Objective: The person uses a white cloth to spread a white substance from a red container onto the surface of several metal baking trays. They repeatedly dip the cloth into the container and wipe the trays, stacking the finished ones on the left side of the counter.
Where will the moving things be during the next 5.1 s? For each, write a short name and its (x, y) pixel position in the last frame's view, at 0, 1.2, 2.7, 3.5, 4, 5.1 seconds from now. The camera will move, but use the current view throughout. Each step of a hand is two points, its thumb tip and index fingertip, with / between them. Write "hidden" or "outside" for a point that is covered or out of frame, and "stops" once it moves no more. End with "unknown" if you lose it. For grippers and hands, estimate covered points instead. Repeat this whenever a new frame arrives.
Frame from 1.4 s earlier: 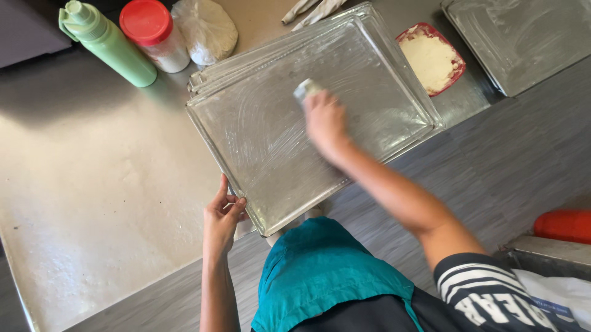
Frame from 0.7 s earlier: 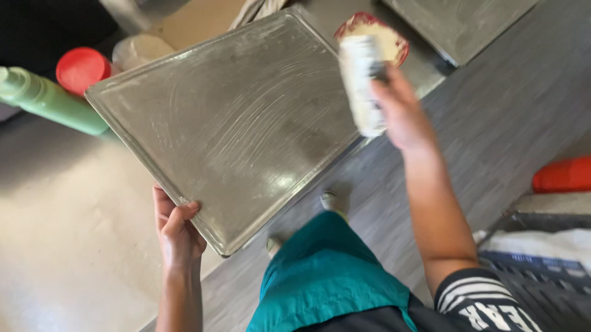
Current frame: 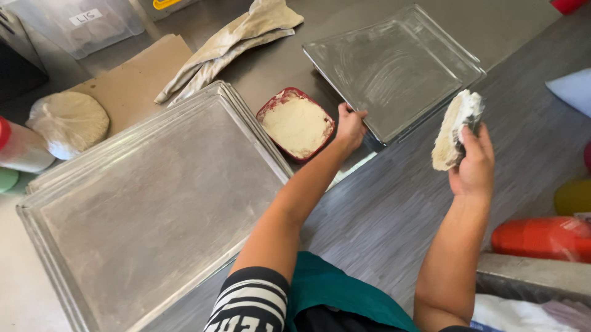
white greasing cloth: (456, 129) (243, 101) (102, 268) (151, 225) (205, 190) (152, 134)
metal baking tray: (393, 72) (343, 91) stops
metal baking tray: (157, 217) (172, 200) (136, 209) (131, 210) (122, 215) (99, 227)
left hand: (366, 109)/(355, 101) (103, 308)/(84, 297) (111, 315)/(82, 295) (110, 318)/(83, 299) (107, 322)/(81, 302) outside/(77, 314)
right hand: (466, 128)/(465, 111) (250, 111)/(255, 99) (120, 284)/(119, 273) (168, 244)/(167, 235) (217, 202)/(220, 194) (168, 148)/(172, 141)

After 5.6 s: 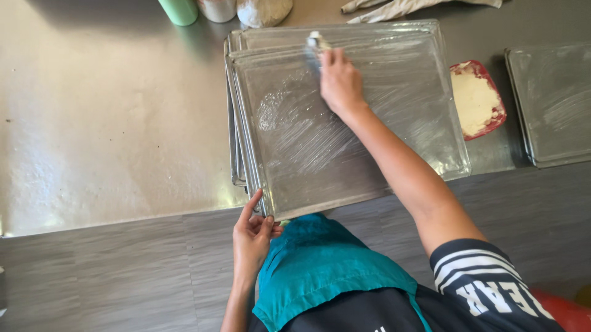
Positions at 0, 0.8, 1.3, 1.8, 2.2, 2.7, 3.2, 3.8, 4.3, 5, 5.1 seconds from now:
white greasing cloth: (317, 48) (306, 167) (495, 124) outside outside (494, 59) (471, 91) (449, 51) (365, 54) (273, 169) (274, 181)
metal baking tray: (346, 124) (333, 115) (336, 122) (512, 54) (579, 86) (580, 92) stops
metal baking tray: hidden hidden hidden (384, 119) (384, 119) (384, 119) (384, 119) (384, 119) (350, 124) (344, 117) (349, 115)
left hand: (271, 218)/(259, 191) (264, 210)/(250, 208) (272, 214)/(268, 181) (510, 169)/(516, 130) (567, 137)/(563, 120) (489, 131)/(453, 117) (465, 120)/(453, 103) (363, 164)/(359, 150) (268, 205)/(253, 177) (266, 201)/(250, 175) (268, 200)/(250, 174)
right hand: (326, 68)/(330, 59) (323, 186)/(322, 173) (493, 130)/(508, 129) outside outside (497, 76)/(501, 72) (479, 102)/(481, 94) (457, 60)/(468, 48) (371, 72)/(377, 64) (293, 181)/(287, 173) (293, 193)/(290, 183)

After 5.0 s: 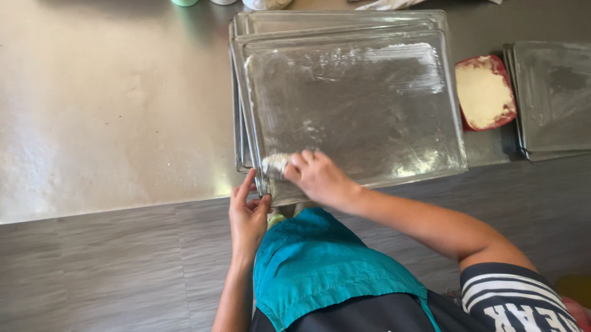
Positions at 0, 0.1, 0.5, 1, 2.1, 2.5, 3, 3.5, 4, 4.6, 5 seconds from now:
white greasing cloth: (277, 164) (278, 177) (395, 131) (312, 123) (274, 138) (434, 71) (289, 88) (384, 38) (262, 81) (407, 123) (508, 108)
metal baking tray: (349, 113) (354, 111) (346, 111) (342, 107) (344, 114) (344, 118) (346, 112) (347, 117) (344, 112) (335, 109) (337, 98)
left hand: (269, 197)/(252, 170) (270, 196)/(253, 170) (270, 196)/(254, 169) (272, 195)/(261, 169) (271, 200)/(260, 169) (272, 201)/(262, 171) (272, 201)/(262, 171) (274, 200)/(262, 169) (274, 201)/(263, 170) (273, 197)/(257, 182) (285, 193)/(282, 162)
right hand: (297, 177)/(292, 169) (298, 190)/(296, 180) (400, 145)/(407, 143) (325, 143)/(329, 135) (286, 152)/(291, 143) (433, 83)/(447, 76) (299, 105)/(303, 97) (387, 55)/(393, 49) (286, 93)/(278, 88) (416, 136)/(422, 131) (506, 113)/(518, 112)

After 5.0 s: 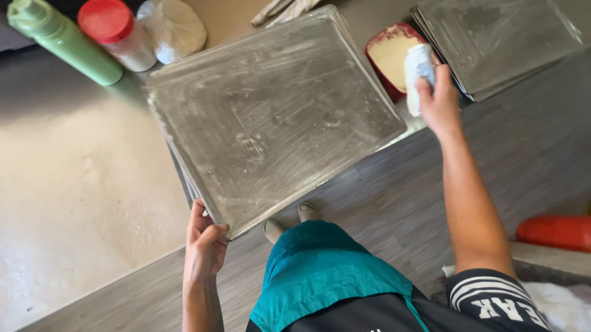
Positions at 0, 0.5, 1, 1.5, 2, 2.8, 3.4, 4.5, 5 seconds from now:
white greasing cloth: (418, 77) outside outside (446, 42) (410, 55) (287, 74) (252, 162) (175, 124) (237, 221)
metal baking tray: (273, 120) (435, 44) (514, 36) (503, 36) stops
left hand: (224, 228)/(215, 200) (425, 137)/(414, 97) (493, 91)/(479, 78) (469, 123)/(471, 104) (309, 177)/(301, 166) (244, 231)/(228, 216) (240, 230)/(222, 212) stops
right hand: (418, 82)/(429, 77) outside outside (454, 52)/(459, 38) (409, 63)/(408, 58) (294, 85)/(298, 78) (265, 171)/(266, 162) (194, 127)/(188, 119) (255, 227)/(249, 214)

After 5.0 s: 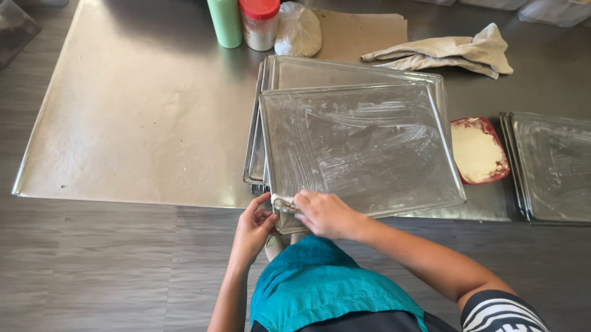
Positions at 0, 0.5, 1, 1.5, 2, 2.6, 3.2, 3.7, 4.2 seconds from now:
white greasing cloth: (285, 205) (403, 160) (366, 144) (290, 183) (436, 115) (295, 159) (360, 87) (278, 146) (317, 189)
metal baking tray: (360, 155) (354, 154) (356, 151) (357, 153) (348, 153) (354, 154) (357, 154) (360, 158) (363, 154)
right hand: (298, 218)/(299, 204) (407, 173)/(414, 168) (365, 161)/(373, 157) (298, 197)/(306, 191) (435, 126)/(445, 121) (301, 168)/(308, 162) (366, 98)/(370, 95) (289, 158)/(290, 148) (322, 201)/(330, 193)

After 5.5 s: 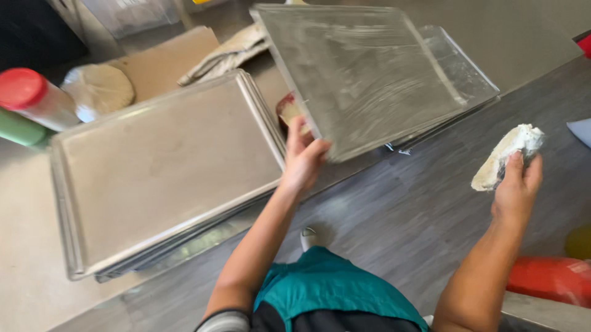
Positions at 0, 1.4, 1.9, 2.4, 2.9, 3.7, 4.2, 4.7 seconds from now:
white greasing cloth: (506, 157) (327, 98) (242, 96) (114, 193) (235, 77) (92, 201) (101, 223) (238, 108)
metal baking tray: (356, 78) (417, 84) stops
metal baking tray: (168, 171) (168, 171) (116, 168) (114, 160) (100, 173) (110, 168) (119, 164) (118, 165)
left hand: (326, 144)/(315, 124) (151, 244)/(135, 239) (104, 258)/(99, 254) (116, 259)/(113, 264) (112, 268)/(91, 246) (116, 265)/(102, 244) stops
right hand: (518, 154)/(516, 145) (325, 101)/(332, 94) (249, 106)/(249, 94) (131, 205)/(130, 195) (237, 87)/(238, 77) (116, 199)/(99, 195) (114, 233)/(116, 220) (242, 119)/(245, 112)

